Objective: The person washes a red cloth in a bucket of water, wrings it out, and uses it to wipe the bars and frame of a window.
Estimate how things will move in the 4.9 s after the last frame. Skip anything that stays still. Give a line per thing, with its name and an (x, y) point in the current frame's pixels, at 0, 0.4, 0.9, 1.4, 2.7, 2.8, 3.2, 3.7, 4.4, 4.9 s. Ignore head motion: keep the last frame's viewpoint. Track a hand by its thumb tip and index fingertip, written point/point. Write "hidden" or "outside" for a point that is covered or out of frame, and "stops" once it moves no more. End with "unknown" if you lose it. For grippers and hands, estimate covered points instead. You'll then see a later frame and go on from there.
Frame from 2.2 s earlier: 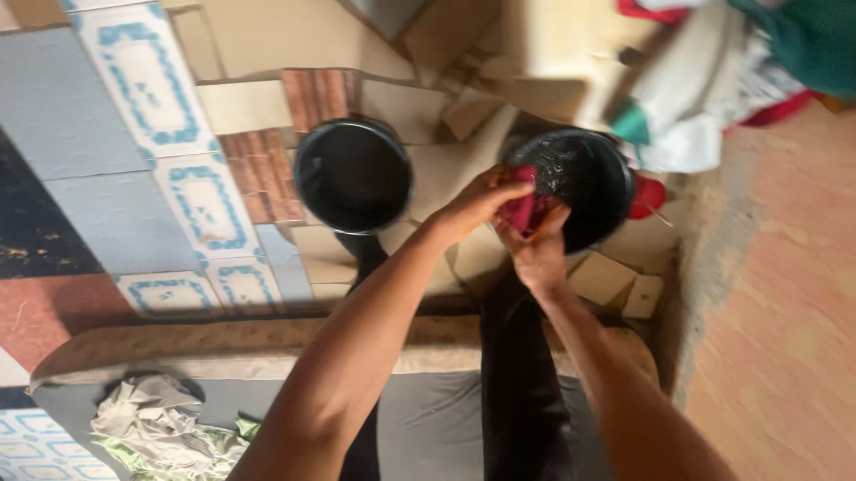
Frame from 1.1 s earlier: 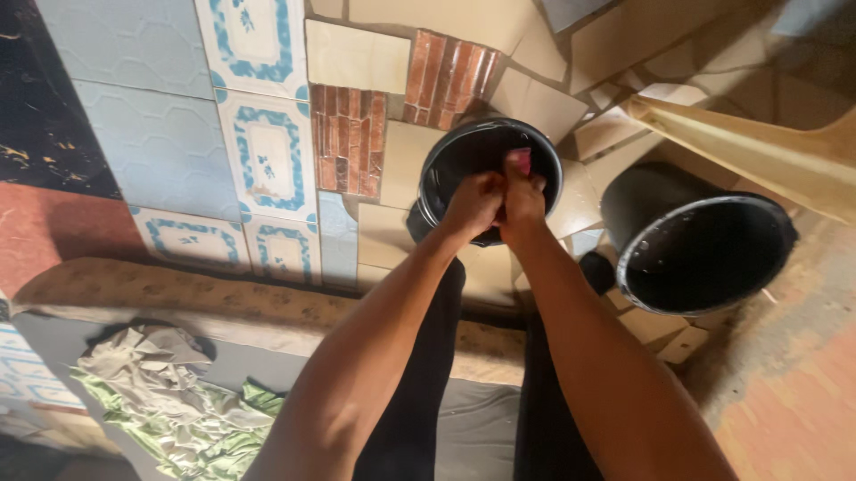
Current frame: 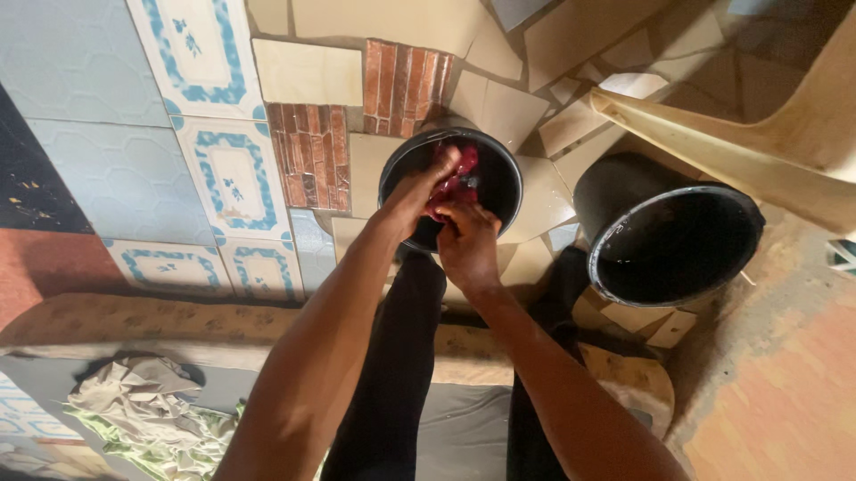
red cloth: (453, 184) (455, 156) (457, 174) (460, 197) (451, 190) (450, 190) (457, 208) (458, 196) (457, 186) (456, 220)
left hand: (451, 156)/(462, 175) (449, 184)/(445, 171) (451, 180)/(449, 175) (455, 225)/(457, 198) (455, 165)/(446, 152) (458, 162)/(443, 149) (433, 208)/(460, 167) (441, 202)/(452, 183) (440, 182)/(456, 151) (457, 199)/(457, 192)
right hand: (449, 226)/(437, 210) (468, 216)/(454, 209) (475, 201)/(468, 194) (475, 170)/(457, 167) (428, 213)/(438, 208) (435, 213)/(442, 207) (449, 220)/(456, 219) (444, 223)/(453, 212) (450, 214)/(462, 213) (447, 237)/(460, 231)

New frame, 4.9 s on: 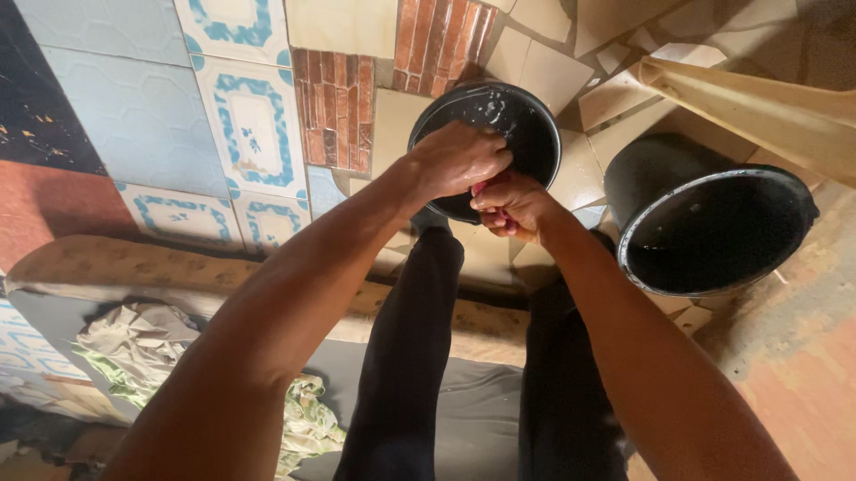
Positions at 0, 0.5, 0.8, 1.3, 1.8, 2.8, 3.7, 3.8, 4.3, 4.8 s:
red cloth: (487, 187) (485, 167) (477, 168) (485, 180) (488, 181) (525, 184) (839, 368) (829, 365) (822, 358) outside
left hand: (488, 166)/(490, 158) (470, 177)/(468, 167) (465, 186)/(473, 184) (481, 208)/(474, 201) (483, 214)/(474, 195) (506, 200)/(497, 133) (847, 378)/(817, 316) (808, 358)/(797, 329) (765, 316)/(758, 312) outside
right hand: (476, 204)/(490, 199) (470, 179)/(483, 162) (480, 171)/(481, 160) (496, 186)/(491, 172) (502, 187)/(496, 171) (515, 216)/(555, 182) (848, 401)/outside (851, 405)/outside outside outside

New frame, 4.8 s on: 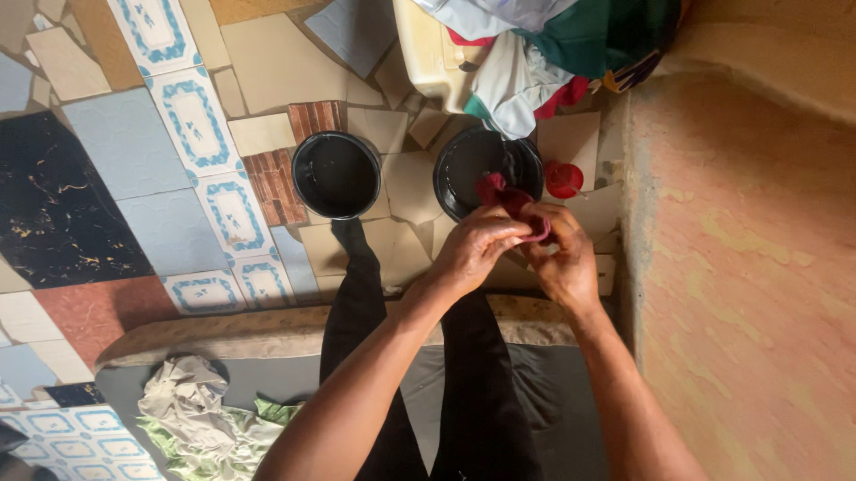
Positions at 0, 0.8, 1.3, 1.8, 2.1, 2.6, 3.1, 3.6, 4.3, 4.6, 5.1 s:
red cloth: (515, 206) (505, 219) (498, 235) (501, 198) (504, 200) (519, 239) (499, 210) (498, 201) (531, 286) (560, 316) outside
left hand: (521, 240)/(529, 228) (444, 219)/(447, 208) (435, 231)/(431, 219) (449, 210)/(454, 206) (509, 223)/(516, 225) (436, 206)/(445, 211) (468, 221)/(481, 215) (496, 233)/(503, 210) (506, 333)/(539, 327) (514, 366)/(538, 362) outside/(643, 452)
right hand: (531, 244)/(531, 215) (554, 243)/(559, 237) (577, 256)/(587, 248) (559, 229)/(570, 224) (506, 234)/(514, 223) (611, 238)/(609, 234) (529, 240)/(532, 230) (504, 265)/(493, 240) (553, 298)/(558, 289) (622, 335)/(615, 319) (763, 468)/(685, 406)

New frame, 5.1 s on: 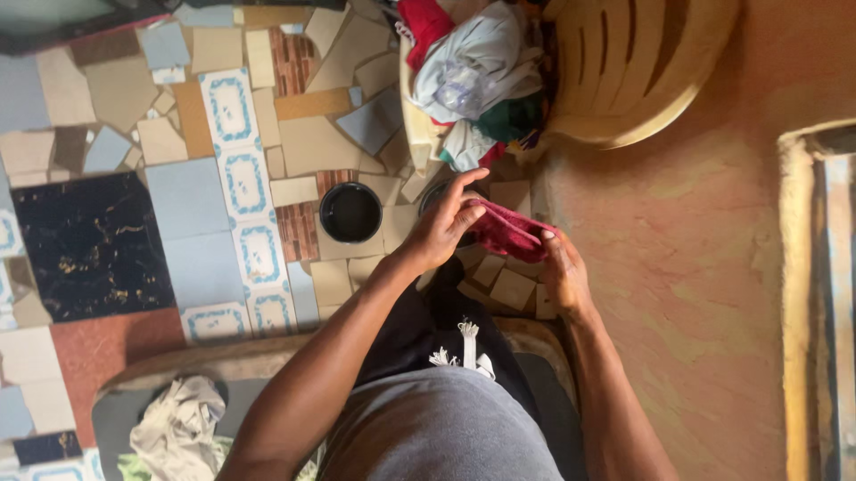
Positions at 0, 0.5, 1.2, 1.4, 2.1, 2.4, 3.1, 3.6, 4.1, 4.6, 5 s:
red cloth: (508, 231) (473, 232) (452, 251) (446, 253) (471, 258) (461, 271) (468, 269) (480, 288) (489, 277) (511, 267) (549, 290)
left hand: (483, 209)/(486, 174) (435, 188)/(438, 147) (441, 247)/(443, 170) (429, 235)/(422, 166) (441, 249)/(437, 233) (448, 238)/(458, 230) (434, 269)/(450, 220) (440, 273)/(438, 273) (432, 245)/(444, 253) (457, 252)/(483, 192) (536, 264)/(565, 258)
right hand: (551, 234)/(533, 234) (502, 243)/(500, 220) (495, 262)/(505, 228) (496, 268)/(503, 242) (504, 271)/(516, 263) (513, 278)/(507, 243) (483, 294)/(507, 238) (526, 275)/(523, 287) (543, 278)/(528, 239) (543, 281)/(553, 256) (572, 323)/(575, 306)

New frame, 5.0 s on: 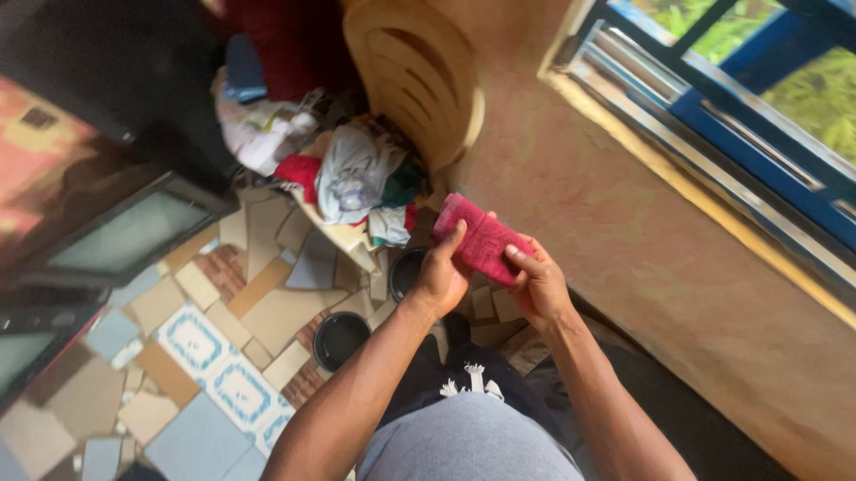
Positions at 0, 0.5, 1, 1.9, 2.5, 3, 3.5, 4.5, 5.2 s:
red cloth: (483, 239) (562, 209) (733, 120) outside hidden hidden hidden hidden hidden
left hand: (457, 227)/(476, 214) (546, 188)/(553, 170) (728, 109)/(720, 70) unknown
right hand: (513, 246)/(508, 237) (717, 254)/(672, 237) outside unknown

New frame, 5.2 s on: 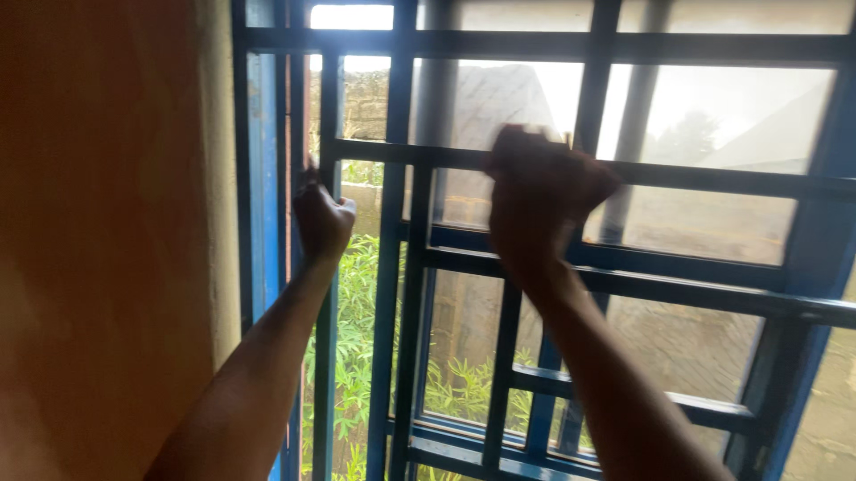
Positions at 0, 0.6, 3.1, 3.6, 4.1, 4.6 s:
red cloth: (551, 163) (539, 156) outside outside outside (626, 167)
left hand: (336, 198)/(304, 146) (327, 195)/(322, 128) (354, 186)/(373, 151) unknown
right hand: (511, 141)/(495, 164) (490, 162)/(501, 170) outside outside outside (579, 154)/(577, 167)

